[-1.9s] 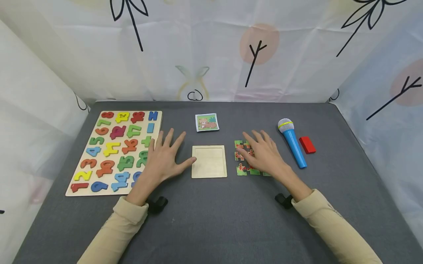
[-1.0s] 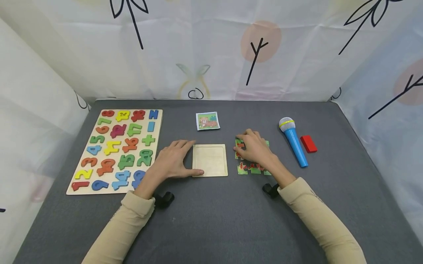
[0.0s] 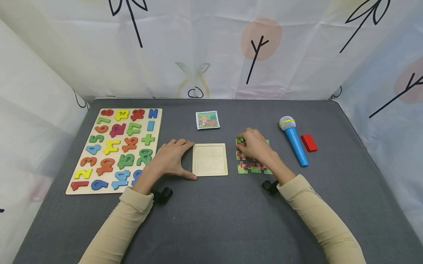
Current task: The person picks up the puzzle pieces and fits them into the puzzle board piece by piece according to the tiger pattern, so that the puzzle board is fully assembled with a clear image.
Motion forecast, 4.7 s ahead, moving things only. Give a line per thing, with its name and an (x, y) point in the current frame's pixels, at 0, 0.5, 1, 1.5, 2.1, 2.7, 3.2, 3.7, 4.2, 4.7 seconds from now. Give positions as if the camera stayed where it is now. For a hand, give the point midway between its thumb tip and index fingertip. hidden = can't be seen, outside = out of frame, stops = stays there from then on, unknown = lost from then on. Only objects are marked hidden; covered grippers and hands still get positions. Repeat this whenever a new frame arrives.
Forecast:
green and orange corner puzzle piece: (240, 141) (240, 141) (233, 142) (212, 146) (200, 149) stops
right hand: (236, 142) (235, 142) (228, 143) (207, 149) (196, 151) (201, 152) (200, 150) (214, 142) (238, 139) (246, 141)

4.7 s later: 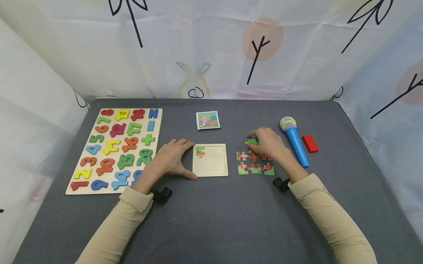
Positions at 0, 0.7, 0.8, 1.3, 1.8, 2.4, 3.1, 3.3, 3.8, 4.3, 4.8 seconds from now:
green edge puzzle piece: (252, 142) (251, 141) (250, 141) (245, 142) (234, 145) (218, 147) (208, 149) stops
right hand: (247, 141) (246, 143) (245, 142) (239, 143) (228, 147) (212, 148) (203, 151) (202, 151) (203, 153) (202, 154) (203, 149)

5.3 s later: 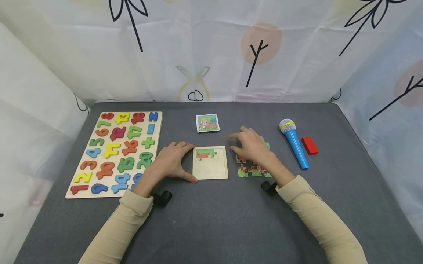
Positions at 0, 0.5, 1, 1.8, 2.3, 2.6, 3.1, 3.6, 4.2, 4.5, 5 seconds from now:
green and blue corner puzzle piece: (267, 145) (267, 145) (265, 145) (265, 145) (257, 143) (246, 142) (229, 147) (217, 151) stops
right hand: (229, 144) (252, 143) (259, 146) (259, 146) (251, 144) (240, 143) (221, 149) (210, 154) stops

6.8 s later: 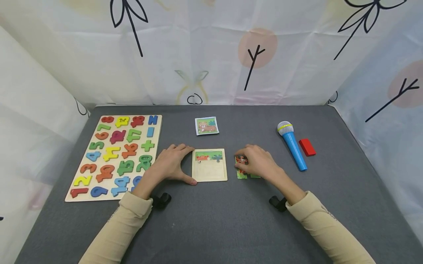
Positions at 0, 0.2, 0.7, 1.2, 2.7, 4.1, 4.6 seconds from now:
tiger face puzzle piece: (241, 159) (241, 159) (241, 159) (233, 158) (201, 163) stops
right hand: (234, 162) (235, 162) (235, 161) (227, 160) (200, 165) (205, 163) (228, 158)

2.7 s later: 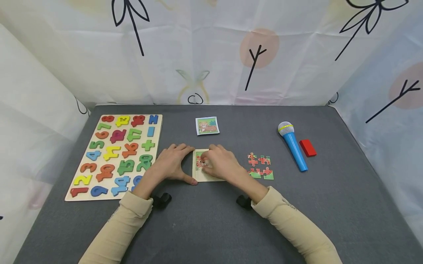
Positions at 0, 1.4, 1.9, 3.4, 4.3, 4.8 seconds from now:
orange tiger body puzzle piece: (252, 159) (252, 159) hidden (251, 157) (244, 157) (224, 157)
right hand: (200, 165) (205, 163) (228, 158) (245, 161) (239, 160) (218, 161)

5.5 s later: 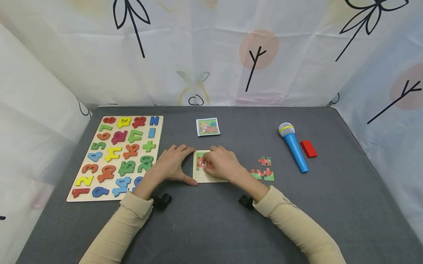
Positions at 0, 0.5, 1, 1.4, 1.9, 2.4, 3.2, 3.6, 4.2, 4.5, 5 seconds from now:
orange and green edge puzzle piece: (265, 161) (265, 161) (265, 161) (265, 161) (265, 161) (265, 161) (265, 161) (266, 161) (265, 161) (264, 160) (254, 159)
right hand: (203, 166) (205, 166) (207, 168) (207, 169) (207, 167) (223, 163) (258, 163) (261, 164) (261, 162) (260, 162) (250, 160)

